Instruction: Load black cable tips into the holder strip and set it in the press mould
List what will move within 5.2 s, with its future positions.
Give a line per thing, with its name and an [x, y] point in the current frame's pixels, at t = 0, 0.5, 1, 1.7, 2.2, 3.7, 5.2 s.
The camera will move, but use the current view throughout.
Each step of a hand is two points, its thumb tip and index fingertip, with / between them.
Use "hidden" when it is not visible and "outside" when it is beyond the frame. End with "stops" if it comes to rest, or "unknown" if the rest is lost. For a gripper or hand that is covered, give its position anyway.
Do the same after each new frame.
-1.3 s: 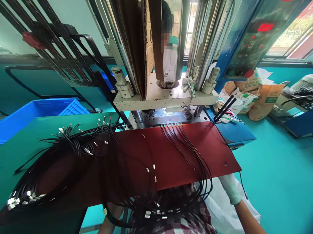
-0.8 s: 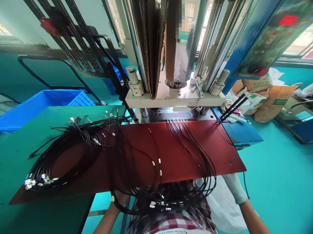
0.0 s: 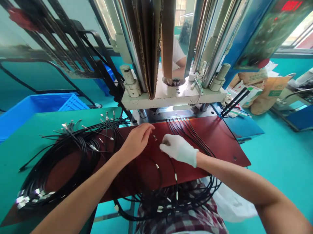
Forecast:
black cable with metal tip and white label: [176, 174] [186, 181] [191, 184] [190, 187] [190, 186] [175, 169] [173, 163]
dark holder strip with cable tips: [177, 118] [177, 118] [177, 118] [177, 118] [177, 118] [173, 126] [177, 123]
left hand: [152, 129]/[156, 128] [181, 143]/[183, 137] [182, 146]/[182, 144] [181, 146]/[179, 147] [170, 136]/[172, 134] [163, 132]/[167, 129] [165, 130]/[168, 125]
right hand: [162, 144]/[163, 144] [182, 146]/[181, 150] [184, 151]/[182, 156] [183, 147]/[182, 155] [184, 145]/[179, 150] [168, 133]/[172, 137] [190, 123]/[190, 126]

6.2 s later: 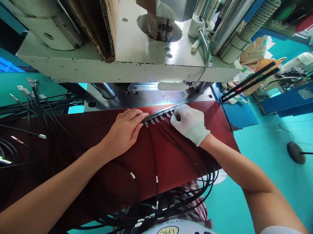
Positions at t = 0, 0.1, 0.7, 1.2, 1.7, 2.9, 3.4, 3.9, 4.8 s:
dark metal holder strip: hidden hidden hidden hidden hidden [159, 69] [157, 84] [155, 95] [145, 107]
left hand: [142, 124]/[149, 116] [142, 125]/[149, 116] [143, 126]/[152, 116] [143, 127]/[152, 116] [143, 127]/[152, 116] [151, 116]/[156, 109] [150, 116]/[156, 110] [133, 104]/[135, 91] [134, 103]/[140, 100]
right hand: [175, 115]/[178, 118] [175, 115]/[178, 118] [166, 120]/[169, 123] [160, 128]/[167, 129] [161, 133]/[166, 132] unknown

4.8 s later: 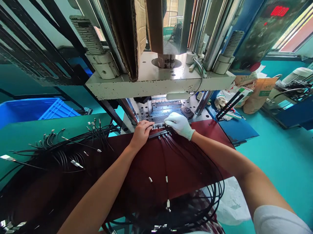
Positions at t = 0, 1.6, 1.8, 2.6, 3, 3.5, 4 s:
dark metal holder strip: [158, 127] hidden [164, 126] [173, 122] stops
right hand: [166, 121]/[164, 122] [261, 181]/[259, 184] [281, 170]/[277, 167] [178, 121]/[176, 120] [177, 121]/[177, 121] [179, 122]/[176, 121] [182, 120]/[179, 120]

